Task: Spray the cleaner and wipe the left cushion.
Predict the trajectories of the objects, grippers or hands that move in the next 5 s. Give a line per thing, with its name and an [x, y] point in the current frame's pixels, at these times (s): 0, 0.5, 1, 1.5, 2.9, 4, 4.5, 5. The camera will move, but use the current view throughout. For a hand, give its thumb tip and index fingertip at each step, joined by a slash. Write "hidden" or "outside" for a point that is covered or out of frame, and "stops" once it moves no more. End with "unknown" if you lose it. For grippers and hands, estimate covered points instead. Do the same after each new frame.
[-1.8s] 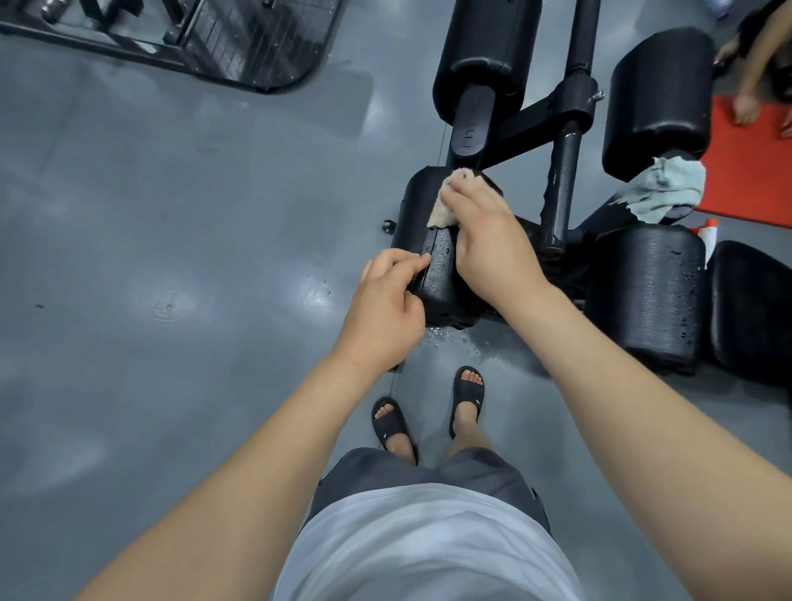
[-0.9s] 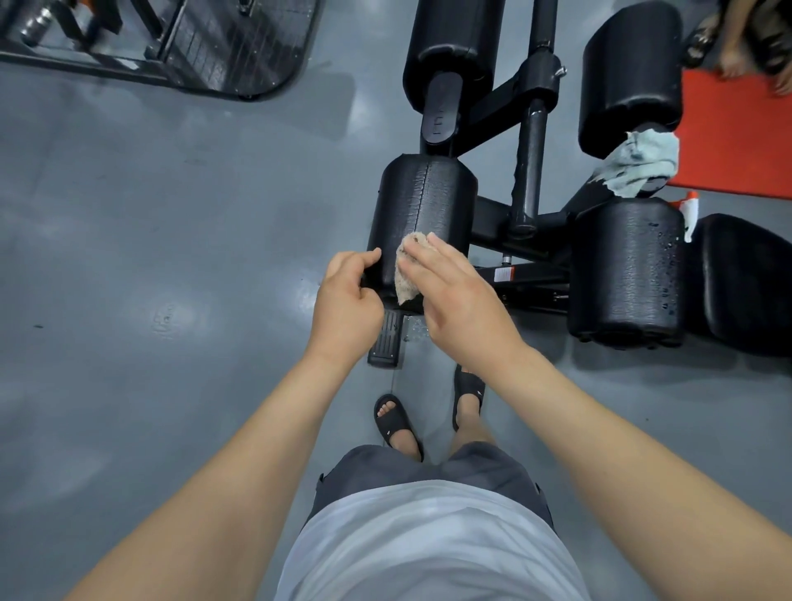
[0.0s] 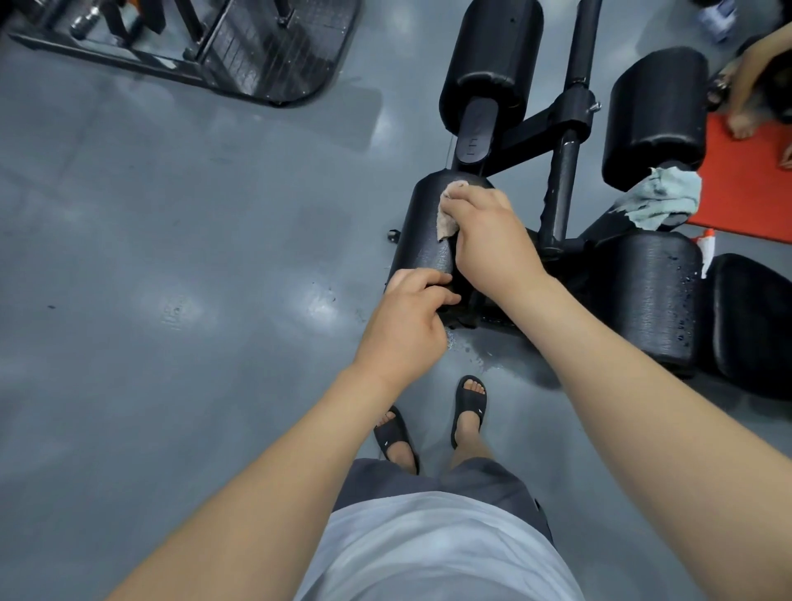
beige cleaning cloth: [450, 209] [443, 203] [436, 225] [457, 189] [436, 254] [435, 212] [426, 271] [446, 178]
left hand: [419, 311]/[452, 300] [402, 318]/[433, 300] [370, 319]/[402, 292] [391, 325]/[422, 293] [376, 306]/[403, 277] [392, 291]/[403, 285] [383, 281]/[383, 300] [389, 276]/[383, 300]
right hand: [472, 230]/[447, 231] [467, 221]/[440, 211] [455, 242]/[431, 244] [479, 207]/[450, 196] [458, 269]/[431, 262] [451, 229]/[431, 236] [452, 288]/[420, 283] [446, 202]/[444, 217]

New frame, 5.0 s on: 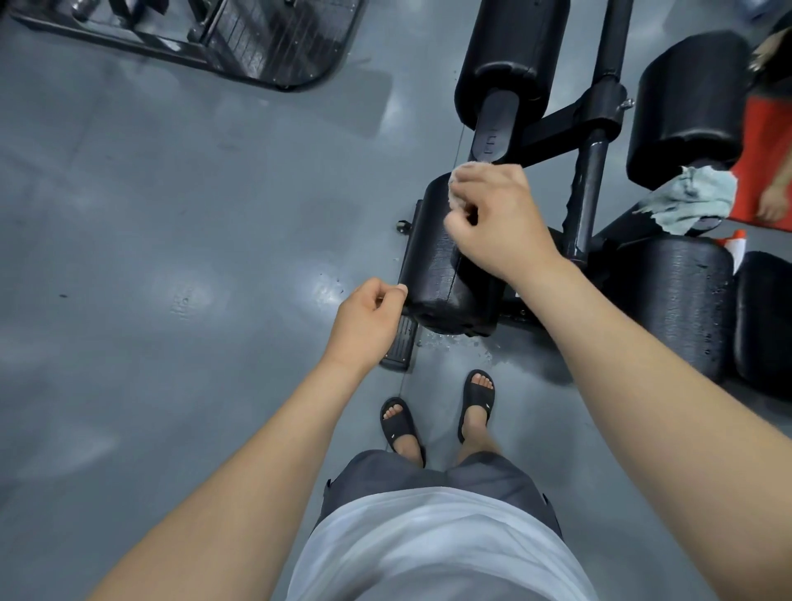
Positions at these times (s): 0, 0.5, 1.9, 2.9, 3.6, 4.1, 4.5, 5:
beige cleaning cloth: [462, 183] [458, 199] [446, 257] [465, 213] [506, 234] [540, 225] [562, 225] [582, 243]
black roller cushion: [459, 254] [457, 252] [459, 249] [459, 253] [479, 258] stops
left hand: [399, 285]/[392, 310] [411, 278]/[397, 308] [397, 275]/[421, 284] [398, 266]/[398, 258] [435, 253]/[440, 228] [531, 215]/[517, 229] [530, 202]/[527, 175] [634, 171]/[608, 145]
right hand: [460, 209]/[458, 224] [476, 223]/[454, 229] [470, 281]/[446, 271] [485, 244]/[458, 241] [513, 195]/[505, 209] [619, 140]/[598, 173] [637, 183]/[623, 205] [712, 212]/[704, 207]

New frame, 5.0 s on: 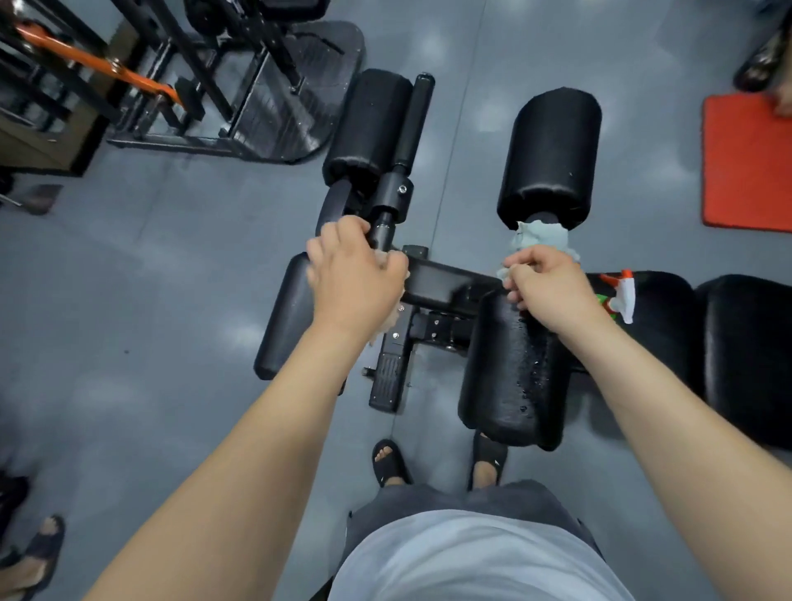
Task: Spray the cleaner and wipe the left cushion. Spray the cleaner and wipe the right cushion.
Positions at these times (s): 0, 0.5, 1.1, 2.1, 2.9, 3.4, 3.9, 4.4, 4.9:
beige cleaning cloth: [386, 310] [371, 299] stops
green spray bottle: [611, 300] [611, 300] [631, 312] [485, 250] [452, 174] [447, 134] [430, 109] [435, 135] [421, 109]
left hand: [385, 252]/[367, 231] [550, 290]/[552, 255] [541, 267]/[545, 246] [405, 163]/[413, 161] [332, 166]/[331, 157] [347, 166]/[320, 156] [332, 163]/[318, 159] [337, 157]/[320, 166] [340, 157]/[321, 168]
right hand: [519, 268]/[505, 266] [633, 302]/[651, 314] [651, 296]/[654, 308] [464, 207]/[447, 211] [418, 133]/[424, 155] [392, 112]/[406, 126] [386, 95]/[392, 96] [385, 125]/[396, 133] [373, 92]/[383, 99]

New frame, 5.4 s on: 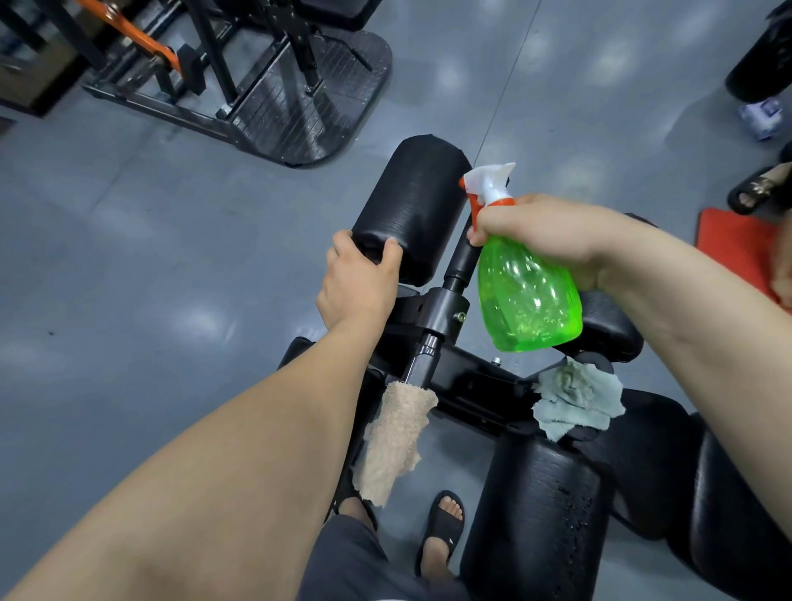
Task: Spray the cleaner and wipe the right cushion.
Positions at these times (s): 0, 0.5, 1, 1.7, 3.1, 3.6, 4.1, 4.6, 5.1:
green spray bottle: [523, 280] [553, 275] [555, 243] [550, 234] [568, 253] [553, 231] [545, 251] [540, 283] [656, 401]
left hand: [385, 240]/[353, 242] [375, 237]/[351, 240] [371, 235]/[352, 238] [386, 241]/[357, 242] [390, 240]/[356, 240] [383, 239]/[355, 240] [391, 238]/[356, 242] [388, 238]/[354, 239] [447, 283]/[455, 278]
right hand: [469, 239]/[467, 253] [500, 237]/[471, 190] [488, 214]/[466, 188] [488, 214]/[477, 198] [503, 223]/[464, 180] [495, 201]/[495, 191] [480, 221]/[448, 190] [482, 202]/[481, 187] [631, 281]/[597, 282]

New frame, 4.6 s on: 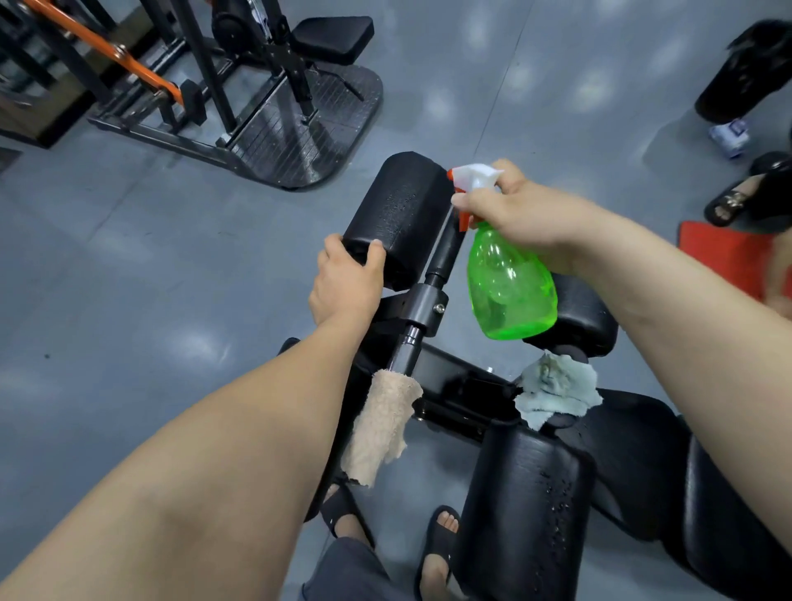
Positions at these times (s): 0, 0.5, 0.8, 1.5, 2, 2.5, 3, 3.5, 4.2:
beige cleaning cloth: [381, 425] [381, 425] [381, 425] [381, 425] [381, 425] [381, 425] [379, 421] [387, 350] [451, 219]
green spray bottle: [507, 273] [605, 367] [691, 429] [621, 451] [611, 447] [609, 434] stops
left hand: [372, 241]/[342, 244] [423, 275]/[431, 271] [557, 368]/[569, 366] [559, 426]/[587, 389] [555, 423]/[588, 389] [478, 383]/[483, 372] [382, 416]/[360, 431] [366, 328]/[386, 329] [353, 253]/[351, 251]
right hand: [452, 201]/[453, 190] [582, 263]/[555, 268] [692, 325]/[666, 337] [632, 447]/[636, 458] [630, 445]/[642, 435] [592, 388]/[587, 380] [413, 421]/[390, 365] [399, 357]/[400, 319] [448, 178]/[455, 184]

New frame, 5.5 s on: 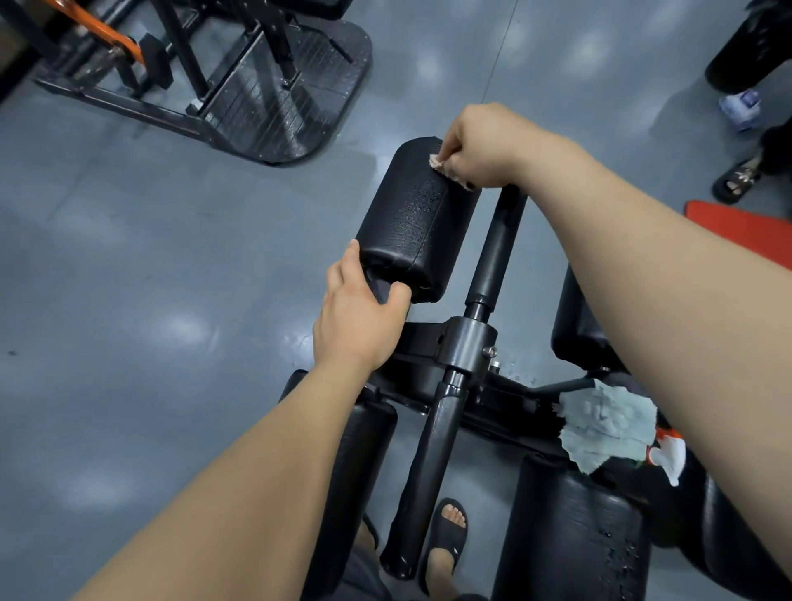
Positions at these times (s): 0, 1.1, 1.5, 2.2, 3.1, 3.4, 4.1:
beige cleaning cloth: [445, 170] [420, 253] [415, 264] [421, 179] [441, 132] [427, 150] [408, 151]
right hand: [443, 161]/[439, 168] [416, 239]/[399, 241] [418, 249]/[391, 257] [444, 166]/[414, 171] [451, 133]/[433, 134] [429, 151]/[423, 155] [441, 175]/[406, 175]

